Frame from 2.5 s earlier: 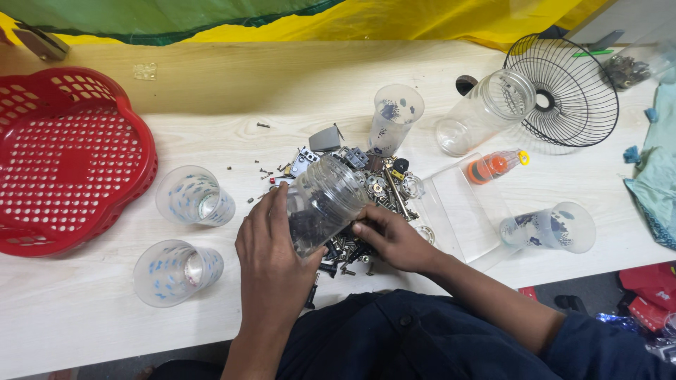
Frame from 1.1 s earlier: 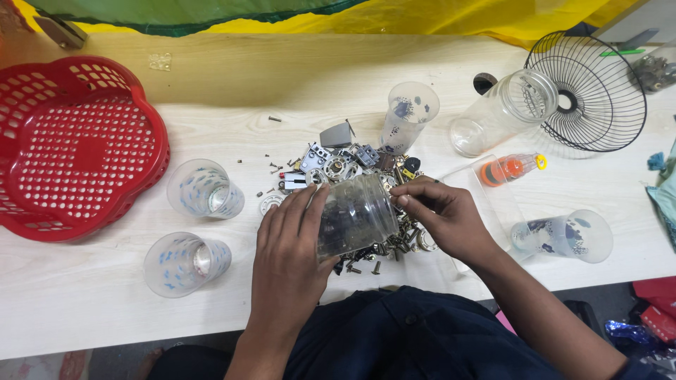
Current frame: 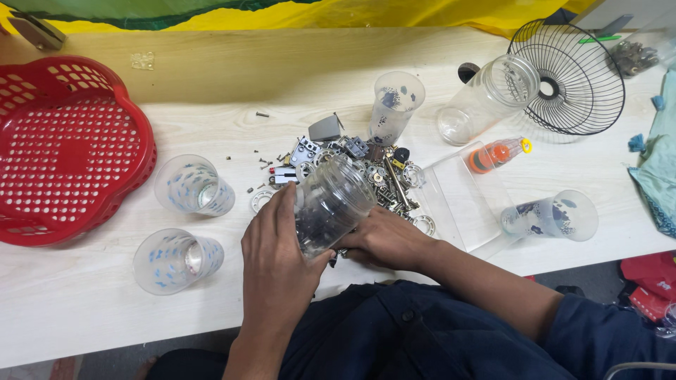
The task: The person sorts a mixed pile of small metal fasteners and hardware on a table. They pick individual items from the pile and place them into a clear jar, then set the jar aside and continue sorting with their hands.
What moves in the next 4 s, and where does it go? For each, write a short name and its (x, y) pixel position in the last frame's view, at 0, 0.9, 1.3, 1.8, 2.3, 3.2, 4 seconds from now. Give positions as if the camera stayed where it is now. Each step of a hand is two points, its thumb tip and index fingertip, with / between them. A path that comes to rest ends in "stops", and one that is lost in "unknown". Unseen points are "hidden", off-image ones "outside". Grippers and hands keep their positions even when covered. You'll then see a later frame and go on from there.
clear plastic jar with black screws: (331, 205) (324, 215) (325, 213) (324, 205) (323, 199) (314, 197) (325, 203)
long black bolt: hidden hidden hidden hidden hidden (417, 180) (395, 173)
left hand: (332, 253)/(291, 185) (330, 260)/(285, 196) (329, 264)/(285, 197) (327, 252)/(282, 186) (330, 251)/(279, 182) (321, 246)/(269, 178) (328, 254)/(283, 184)
right hand: (351, 257)/(330, 244) (337, 273)/(329, 256) (349, 240)/(324, 234) (343, 268)/(320, 259) (337, 263)/(332, 249) (394, 183)/(395, 174) (405, 169)/(369, 152)

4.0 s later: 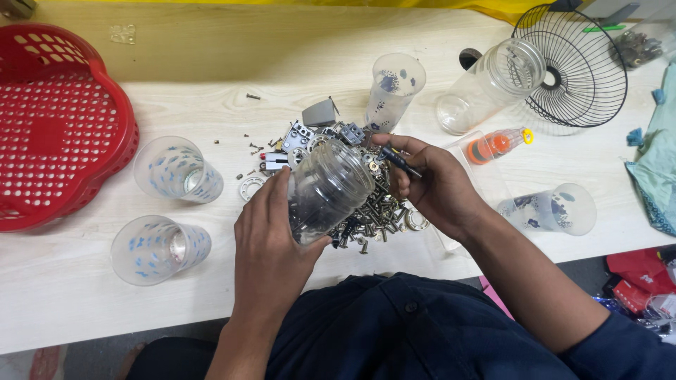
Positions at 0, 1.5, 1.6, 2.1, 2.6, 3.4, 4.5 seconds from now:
clear plastic jar with black screws: (326, 190) (313, 185) (312, 185) (309, 186) (303, 187) (304, 183) (324, 190)
left hand: (328, 243)/(284, 170) (318, 239)/(269, 168) (314, 235)/(264, 167) (313, 238)/(263, 166) (312, 240)/(259, 167) (313, 238)/(259, 161) (325, 240)/(285, 166)
right hand: (410, 157)/(373, 139) (349, 205)/(344, 186) (347, 228)/(344, 198) (337, 219)/(328, 188) (328, 212)/(322, 192) (339, 201)/(339, 178) (363, 167)/(358, 158)

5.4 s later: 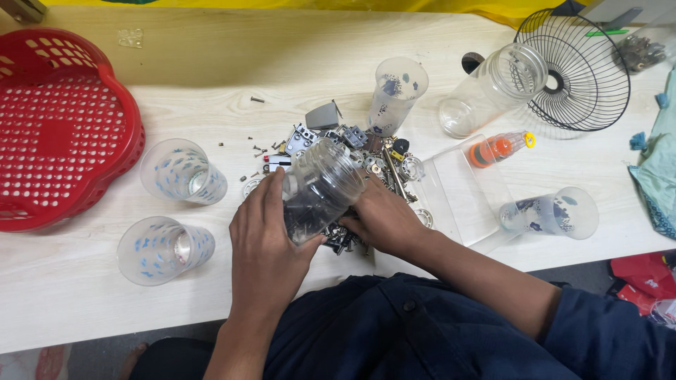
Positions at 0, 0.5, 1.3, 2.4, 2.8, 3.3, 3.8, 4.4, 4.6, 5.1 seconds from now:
right hand: (340, 224)/(333, 189) (335, 209)/(334, 185) (346, 200)/(346, 183) (399, 140)/(399, 126) (358, 172)/(346, 175) (356, 200)/(347, 182) (348, 214)/(344, 195) (345, 210)/(343, 196) (346, 208)/(344, 193) (346, 207)/(344, 190)

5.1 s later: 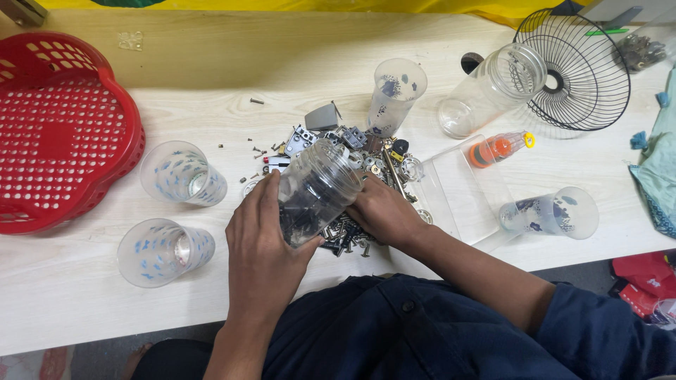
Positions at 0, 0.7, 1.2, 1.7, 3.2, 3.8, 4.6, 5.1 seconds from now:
clear plastic jar with black screws: (317, 192) (313, 193) (300, 194) (286, 204) (298, 198) (297, 189) (304, 193) (323, 193)
black screw: hidden hidden hidden hidden hidden hidden (381, 180) (364, 176)
left hand: (323, 244)/(274, 173) (320, 244)/(268, 173) (312, 246)/(255, 177) (301, 253)/(239, 190) (311, 248)/(253, 180) (309, 239)/(249, 168) (310, 243)/(258, 172) (323, 246)/(281, 172)
right hand: (343, 208)/(341, 192) (344, 206)/(342, 193) (348, 197)/(347, 184) (352, 209)/(353, 195) (345, 222)/(342, 207) (352, 229)/(342, 215) (383, 191)/(377, 176) (370, 187)/(360, 173)

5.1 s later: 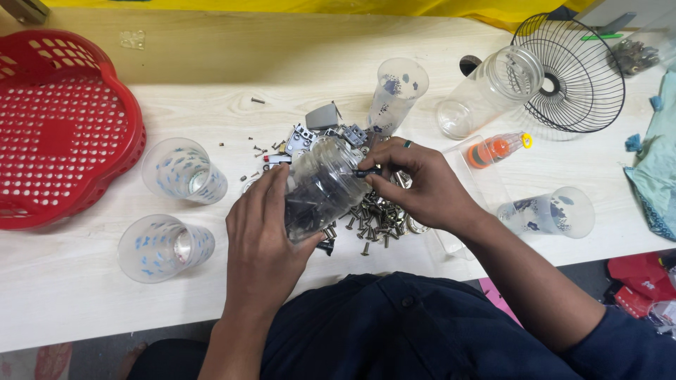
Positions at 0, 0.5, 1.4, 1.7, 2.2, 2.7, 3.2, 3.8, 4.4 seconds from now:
clear plastic jar with black screws: (324, 189) (314, 189) (305, 198) (306, 197) (298, 196) (306, 198) (320, 198) (312, 195) (303, 188)
black screw: hidden hidden hidden hidden hidden (390, 158) (363, 178) hidden hidden
left hand: (324, 241)/(283, 166) (317, 242)/(269, 172) (312, 252)/(268, 174) (315, 250)/(265, 175) (303, 246)/(258, 172) (311, 250)/(267, 176) (321, 249)/(282, 174) (314, 244)/(271, 169) (307, 240)/(262, 165)
right hand: (371, 184)/(362, 169) (368, 167)/(361, 155) (334, 213)/(334, 195) (337, 210)/(337, 198) (347, 193)/(348, 190) (402, 155)/(401, 152) (376, 174)/(369, 168) (374, 164)/(366, 158) (318, 255)/(305, 237)

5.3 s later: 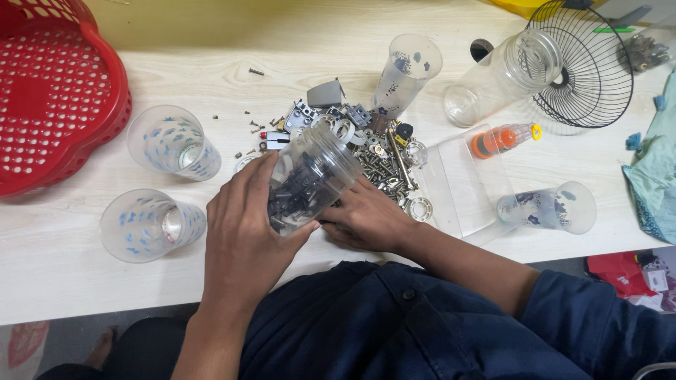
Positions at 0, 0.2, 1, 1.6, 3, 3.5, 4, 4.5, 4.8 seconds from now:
clear plastic jar with black screws: (311, 178) (311, 180) (302, 182) (304, 180) (317, 190) (323, 191) (321, 193) (311, 187) (313, 190)
black screw: hidden hidden hidden hidden (384, 151) (358, 165) hidden hidden hidden
left hand: (316, 231)/(272, 154) (315, 232)/(271, 155) (311, 232)/(260, 159) (313, 230)/(262, 157) (315, 235)/(281, 163) (320, 239)/(288, 165) (319, 239)/(284, 165) (312, 233)/(272, 159) (314, 238)/(277, 162)
right hand: (326, 230)/(313, 213) (330, 230)/(320, 217) (340, 217)/(337, 206) (335, 220)/(330, 203) (394, 153)/(389, 133) (366, 173)/(360, 163) (364, 171)/(351, 155) (343, 240)/(330, 197) (342, 231)/(334, 205)

